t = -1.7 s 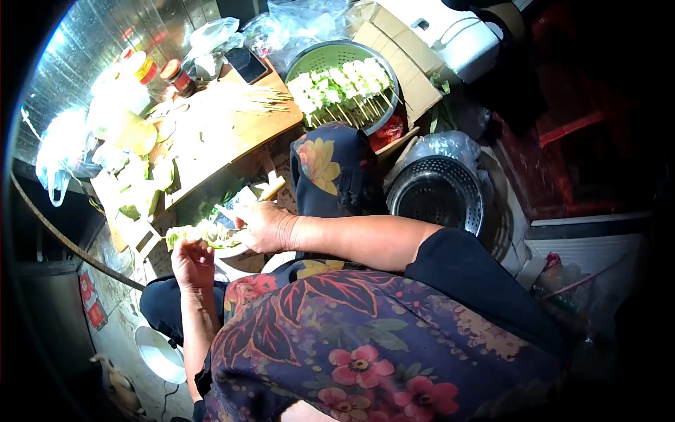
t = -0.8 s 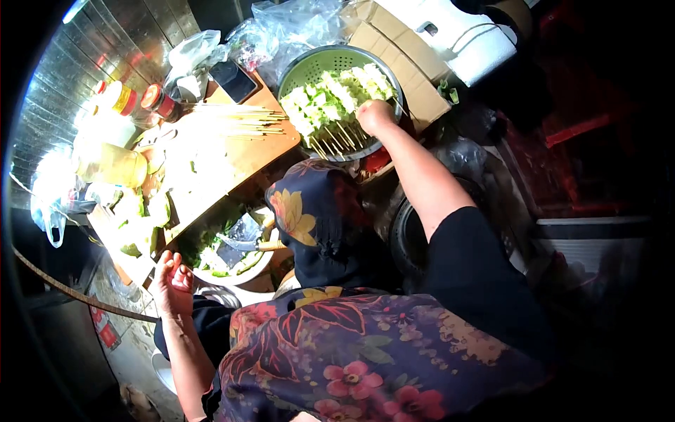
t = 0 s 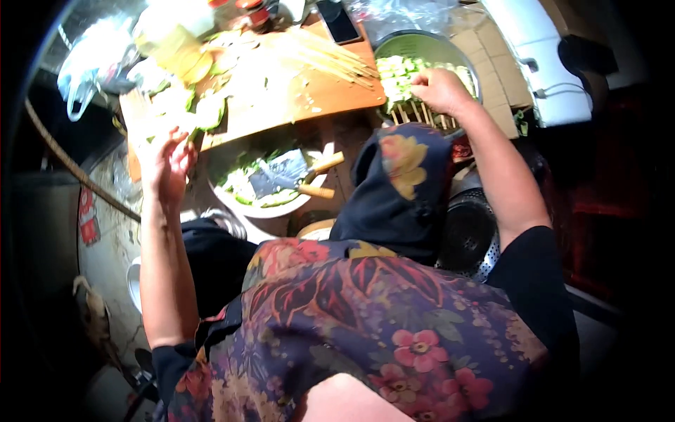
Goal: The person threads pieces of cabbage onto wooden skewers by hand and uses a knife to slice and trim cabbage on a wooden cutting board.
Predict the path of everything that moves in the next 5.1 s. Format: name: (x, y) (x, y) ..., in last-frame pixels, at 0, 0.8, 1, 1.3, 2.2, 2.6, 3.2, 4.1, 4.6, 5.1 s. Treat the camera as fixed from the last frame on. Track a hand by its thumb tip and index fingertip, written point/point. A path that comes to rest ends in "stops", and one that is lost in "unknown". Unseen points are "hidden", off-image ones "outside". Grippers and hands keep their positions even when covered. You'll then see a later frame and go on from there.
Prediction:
cleaver with wooden handle: (287, 172) (281, 173) (271, 171) (279, 150) (243, 107) (244, 111) (244, 108) (247, 72) (263, 73) (250, 74)
green cabbage wedge: (209, 111) (209, 111) (209, 111) (208, 113) (243, 116) (246, 118) (248, 117) (252, 108) (241, 91) (244, 83)
left hand: (173, 137)/(175, 129) (183, 130)/(180, 120) (188, 122)/(188, 114) (180, 117)/(177, 108) (229, 108)/(226, 112) (230, 105)/(229, 109) (233, 105)/(227, 110) (236, 101)/(243, 92) (235, 98)/(231, 88) (236, 85)/(233, 71)
right hand: (413, 90)/(416, 87) (319, 167)/(317, 161) (306, 180)/(309, 165) (323, 157)/(328, 146) (262, 139)/(275, 132) (266, 139)/(280, 137) (261, 132)/(275, 135) (256, 99)/(269, 106) (272, 103)/(287, 108) (259, 97)/(273, 102)

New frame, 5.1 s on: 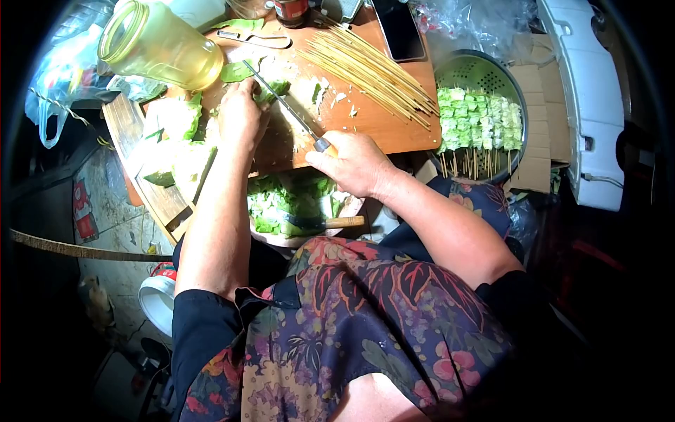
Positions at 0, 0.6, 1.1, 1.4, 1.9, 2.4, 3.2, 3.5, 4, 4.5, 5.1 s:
cleaver with wooden handle: (289, 109) (284, 102) (280, 99) (277, 113) (269, 111) (265, 106) (267, 133) (271, 140) (270, 145) (274, 147) (272, 140)
green cabbage wedge: (268, 93) (266, 92) (258, 103) (255, 104) (250, 101) (230, 98) hidden hidden hidden hidden hidden
pale cabbage chunk: hidden hidden hidden hidden hidden (234, 157) (253, 140) (257, 147) (257, 146) (258, 143) (246, 134)
left hand: (261, 105)/(256, 84) (261, 102)/(256, 84) (254, 108)/(248, 95) (257, 107)/(248, 98) (256, 109)/(249, 96) (219, 110)/(218, 91) (252, 139)/(251, 136) (253, 140)/(250, 136) (252, 141)/(253, 137) (252, 142)/(256, 140) (240, 134)/(239, 126)
right hand: (307, 156)/(323, 157) (306, 146)/(322, 150) (302, 148)/(316, 150) (303, 157)/(319, 158) (294, 149)/(304, 144) (290, 151)/(303, 154) (296, 181)/(307, 184) (291, 190)/(308, 198) (295, 195)/(308, 206) (294, 192)/(306, 201) (297, 191)/(309, 187)

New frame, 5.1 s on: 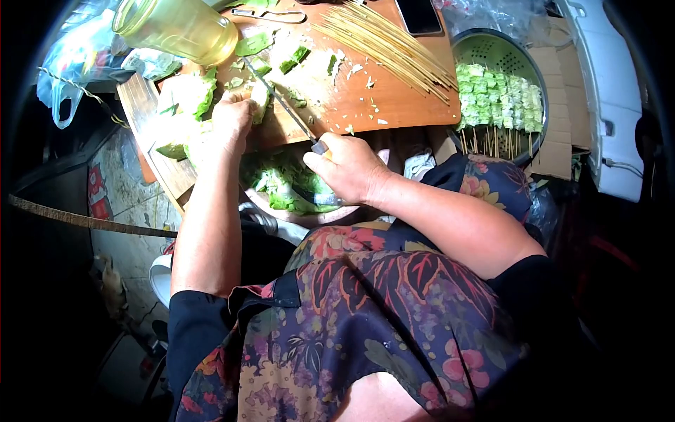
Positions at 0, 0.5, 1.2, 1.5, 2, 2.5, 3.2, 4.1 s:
cleaver with wooden handle: (285, 105) (279, 115) (279, 101) (264, 102) (265, 108) (261, 107) (301, 133) (292, 126)
pale cabbage chunk: (258, 101) (260, 95) (252, 97) (249, 100) (248, 104) (247, 104) (247, 157) (274, 122)
left hand: (254, 105)/(253, 98) (256, 99)/(252, 100) (247, 105)/(245, 106) (246, 101)/(246, 102) (247, 97)/(246, 100) (249, 101)/(248, 103) (247, 155)/(242, 162) (283, 123)/(280, 117)
right hand: (310, 157)/(323, 155) (315, 155)/(328, 147) (303, 137)/(313, 137) (299, 145)/(309, 142) (303, 147)/(318, 144) (292, 136)/(300, 134) (356, 151)/(355, 140) (389, 69)/(400, 64)

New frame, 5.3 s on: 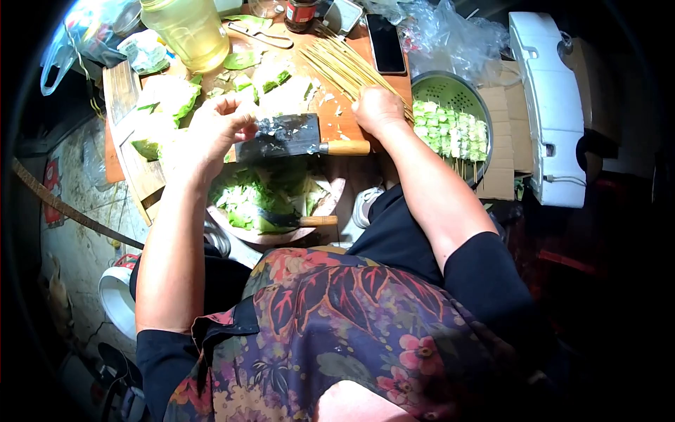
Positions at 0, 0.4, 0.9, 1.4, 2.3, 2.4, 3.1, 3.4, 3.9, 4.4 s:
wooden skewer: hidden (291, 128) (270, 123) (278, 107) (273, 108) (268, 106) (252, 106) (262, 100) (275, 107) (281, 89)
pale cabbage chunk: (245, 111) (214, 94) (209, 85) (274, 102) (281, 108) (279, 114) (267, 120) (273, 114) (282, 113) (286, 99)
left hand: (254, 114)/(252, 107) (215, 93)/(214, 91) (212, 82)/(204, 77) (272, 107)/(269, 85) (231, 97)/(226, 100) (213, 82)/(212, 83) (211, 70)/(203, 59) (221, 70)/(216, 57) (248, 93)/(257, 85) (239, 94)/(235, 92)
right hand: (361, 100)/(363, 100) (321, 146)/(320, 143) (298, 143)/(289, 141) (299, 114)/(290, 115) (303, 119)/(296, 126) (297, 127)/(291, 134) (286, 138)/(278, 144) (291, 133)/(282, 139) (299, 119)/(294, 122) (305, 109)/(298, 115)

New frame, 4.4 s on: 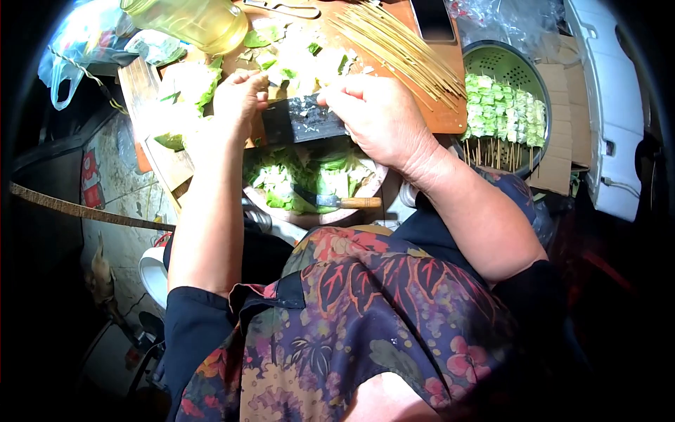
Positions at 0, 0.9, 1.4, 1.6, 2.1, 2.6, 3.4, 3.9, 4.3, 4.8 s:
wooden skewer: (298, 72) (284, 92) (287, 88) (299, 83) (307, 61) (306, 52) (269, 96) (283, 90) (308, 55) (319, 43)
pale cabbage chunk: (306, 83) (299, 104) (302, 104) (310, 96) (315, 75) (314, 69) (287, 112) (297, 105) (316, 75) (329, 62)
left hand: (262, 74)/(259, 72) (229, 60)/(226, 59) (237, 53)/(233, 46) (263, 62)/(269, 53) (238, 55)/(237, 50) (268, 60)/(264, 65) (227, 61)/(218, 58) (244, 67)/(249, 53) (245, 56)/(246, 46) (293, 55)/(287, 56)
right hand: (330, 95)/(324, 101) (323, 122)/(319, 122) (326, 118)/(321, 123) (331, 110)/(326, 115) (339, 88)/(327, 96) (339, 86)/(330, 98) (310, 124)/(307, 132) (317, 114)/(315, 123) (341, 97)/(330, 99) (359, 76)/(344, 87)

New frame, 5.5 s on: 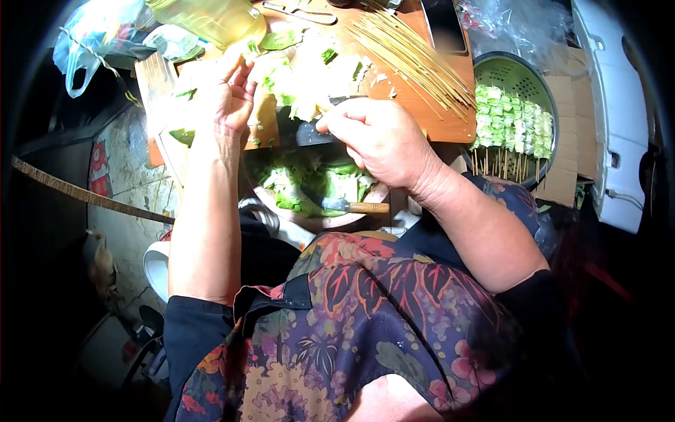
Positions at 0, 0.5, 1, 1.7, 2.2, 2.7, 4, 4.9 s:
wooden skewer: (292, 89) (283, 94) (290, 87) (284, 105) (374, 36) (387, 32) (284, 91) (291, 109)
pale cabbage chunk: (307, 109) (299, 115) (307, 107) (303, 123) (383, 60) (402, 57) (316, 117) (318, 137)
left hand: (234, 55)/(232, 55) (236, 56)/(231, 43) (225, 47)/(235, 43) (239, 59)/(273, 64) (332, 50)/(333, 43) (344, 69)/(341, 62) (226, 50)/(220, 44) (229, 72)/(231, 52)
right hand: (330, 124)/(324, 131) (323, 131)/(317, 136) (333, 125)/(327, 131) (319, 141)/(315, 151) (397, 73)/(374, 84) (416, 73)/(392, 85) (334, 138)/(324, 152) (334, 172)/(329, 172)

